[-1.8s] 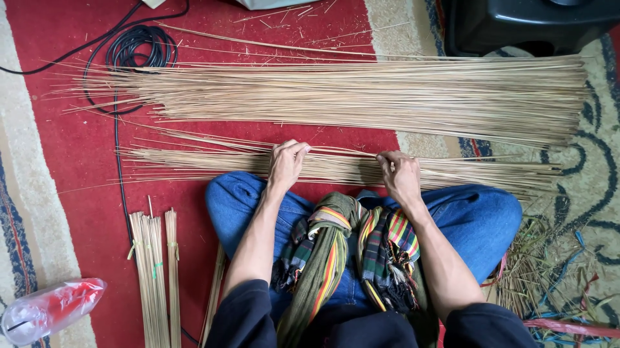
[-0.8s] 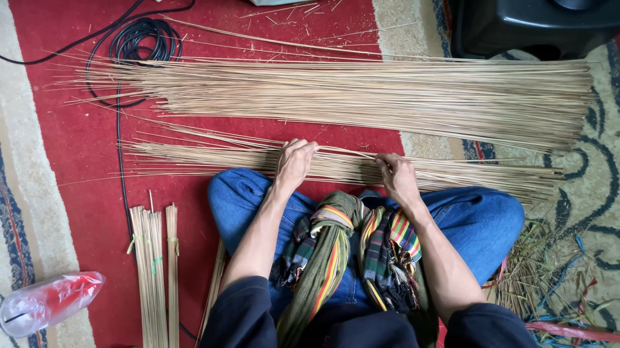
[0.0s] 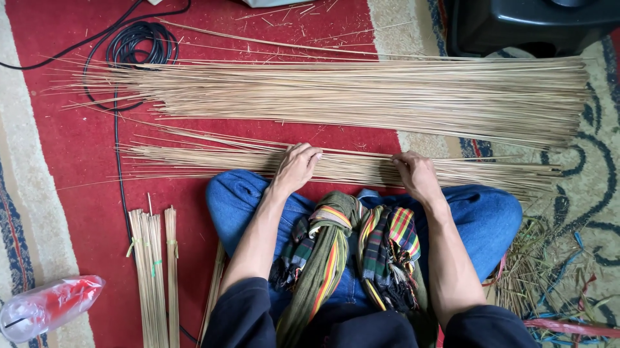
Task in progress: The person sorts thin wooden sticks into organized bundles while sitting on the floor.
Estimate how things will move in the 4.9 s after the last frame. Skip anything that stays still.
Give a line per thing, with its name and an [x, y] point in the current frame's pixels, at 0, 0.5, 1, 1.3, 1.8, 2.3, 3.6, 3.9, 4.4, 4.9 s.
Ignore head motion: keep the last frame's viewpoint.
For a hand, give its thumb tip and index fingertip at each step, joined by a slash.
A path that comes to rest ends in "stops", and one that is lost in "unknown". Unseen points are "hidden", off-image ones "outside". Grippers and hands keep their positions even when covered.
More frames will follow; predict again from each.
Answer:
thin wooden stick: hidden hidden hidden hidden hidden hidden hidden [367, 127] [366, 146] [341, 138]
left hand: [317, 156]/[322, 152] [319, 152]/[322, 149] [323, 165]/[325, 152] [316, 160]/[322, 157] [317, 161]/[321, 158] [324, 182]/[330, 151] [323, 114]/[327, 110] [326, 117]/[326, 116] [341, 143]/[342, 141] [277, 141]/[284, 134]
right hand: [395, 163]/[390, 160] [376, 162]/[371, 159] [383, 166]/[378, 163] [382, 167]/[379, 163] [384, 167]/[386, 161] [383, 189]/[394, 151] [406, 112]/[407, 111] [409, 125]/[412, 118] [389, 151]/[397, 156] [389, 152]/[394, 155]

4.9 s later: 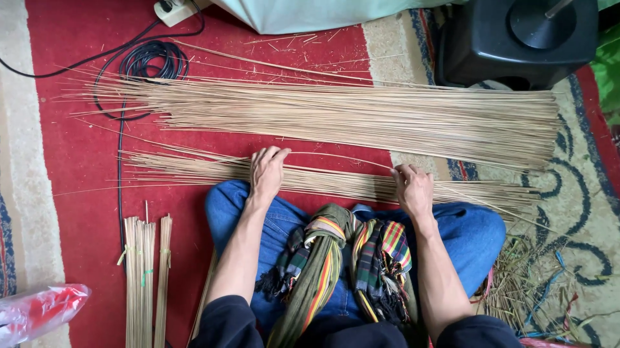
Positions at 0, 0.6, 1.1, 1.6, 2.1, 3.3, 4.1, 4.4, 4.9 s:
thin wooden stick: [344, 157] [347, 168] [351, 163] [354, 172] [351, 176] hidden hidden hidden hidden
left hand: [283, 157]/[290, 151] [296, 165]/[288, 158] [278, 165]/[287, 163] [299, 171]/[304, 165] [301, 174]/[308, 171] [313, 174]/[313, 168] [338, 129]/[340, 129] [342, 125]/[344, 126] [322, 145]/[324, 141]
right hand: [389, 170]/[393, 173] [394, 177]/[398, 178] [413, 174]/[417, 175] [396, 179]/[397, 178] [389, 182]/[390, 180] [375, 180]/[376, 175] [397, 127]/[397, 125] [395, 130]/[397, 124] [394, 150]/[397, 147]

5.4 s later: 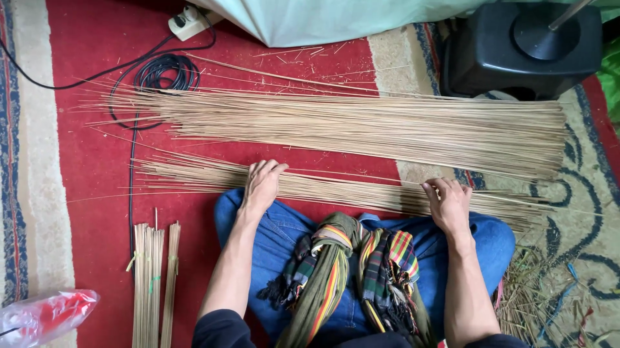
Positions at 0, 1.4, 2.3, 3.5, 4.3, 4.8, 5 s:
left hand: [278, 173]/[286, 168] [312, 189]/[326, 183] [295, 182]/[303, 176] [326, 142]/[327, 140] [312, 185]/[316, 185] [280, 178]/[286, 176] [283, 178]/[285, 177]
right hand: [422, 184]/[424, 187] [400, 196]/[398, 193] [405, 192]/[403, 191] [409, 143]/[411, 141] [400, 196]/[400, 196] [409, 200]/[407, 199] [413, 199]/[412, 197]

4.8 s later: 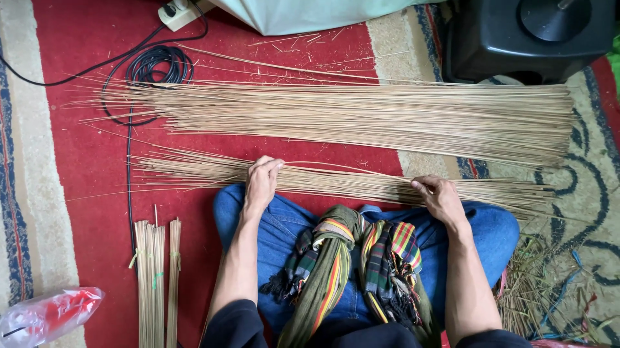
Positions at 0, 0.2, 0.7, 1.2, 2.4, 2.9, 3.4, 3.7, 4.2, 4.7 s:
thin wooden stick: [349, 167] [351, 165] [348, 163] [350, 152] [354, 171] [358, 173] [357, 180] stops
left hand: [279, 165]/[286, 164] [282, 166]/[285, 164] [272, 163]/[276, 163] [271, 162]/[270, 163] [310, 166]/[309, 168] [320, 174]/[323, 173] [328, 182]/[329, 181] [324, 177]/[326, 177] [324, 180]/[324, 178] [319, 182]/[321, 181]
right hand: [413, 184]/[411, 184] [417, 183]/[416, 181] [419, 183]/[418, 181] [431, 181]/[430, 178] [400, 183]/[397, 182] [399, 185]/[394, 182] [387, 190]/[384, 186] [391, 187]/[387, 183] [397, 187]/[395, 184] [396, 192]/[393, 186]

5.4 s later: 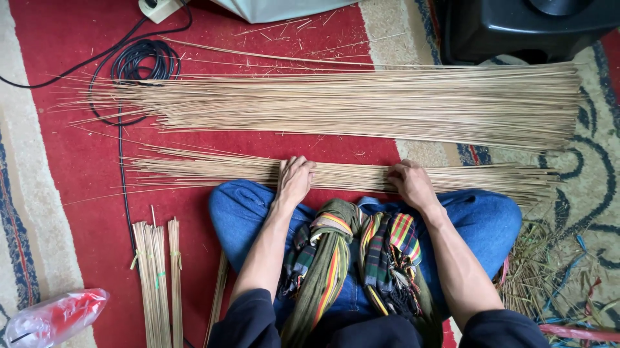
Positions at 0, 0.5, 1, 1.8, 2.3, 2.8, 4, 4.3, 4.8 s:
thin wooden stick: hidden hidden hidden [357, 172] [344, 162] [343, 157] [341, 166] [342, 166] [343, 159]
left hand: [313, 173]/[315, 167] [329, 138]/[330, 130] [323, 127]/[328, 123] [320, 172]/[320, 170] [300, 161]/[301, 160] [296, 157]/[294, 156] [311, 167]/[308, 168] [310, 168]/[304, 168] [300, 160]/[289, 159]
right hand: [389, 181]/[388, 176] [407, 135]/[409, 129] [411, 129]/[412, 129] [394, 179]/[394, 178] [396, 170]/[395, 167] [393, 165]/[394, 163] [368, 172]/[368, 169] [373, 171]/[373, 169] [392, 166]/[391, 163]

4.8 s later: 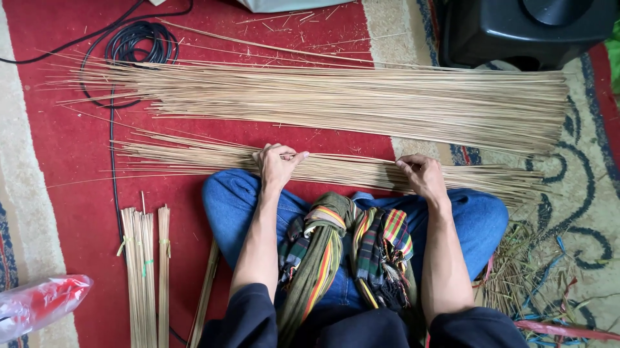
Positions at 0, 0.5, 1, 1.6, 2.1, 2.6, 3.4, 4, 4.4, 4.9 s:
thin wooden stick: [352, 157] [354, 156] [346, 159] [347, 164] [347, 162] [349, 169] [357, 156] [353, 153] [352, 164] [352, 162]
left hand: [309, 156]/[297, 155] [315, 156]/[302, 156] [315, 155]/[308, 160] [318, 166]/[318, 166] [314, 161]/[316, 162] [323, 170]/[327, 169] [311, 156]/[311, 155] [305, 154]/[307, 154] [321, 165]/[320, 163] [314, 160]/[309, 158]
right hand: [398, 166]/[398, 163] [397, 163]/[396, 160] [380, 165]/[379, 164] [376, 173]/[373, 171] [378, 169]/[378, 166] [374, 175]/[373, 173] [409, 165]/[412, 165] [399, 166]/[398, 167] [382, 170]/[380, 174] [386, 169]/[386, 173]

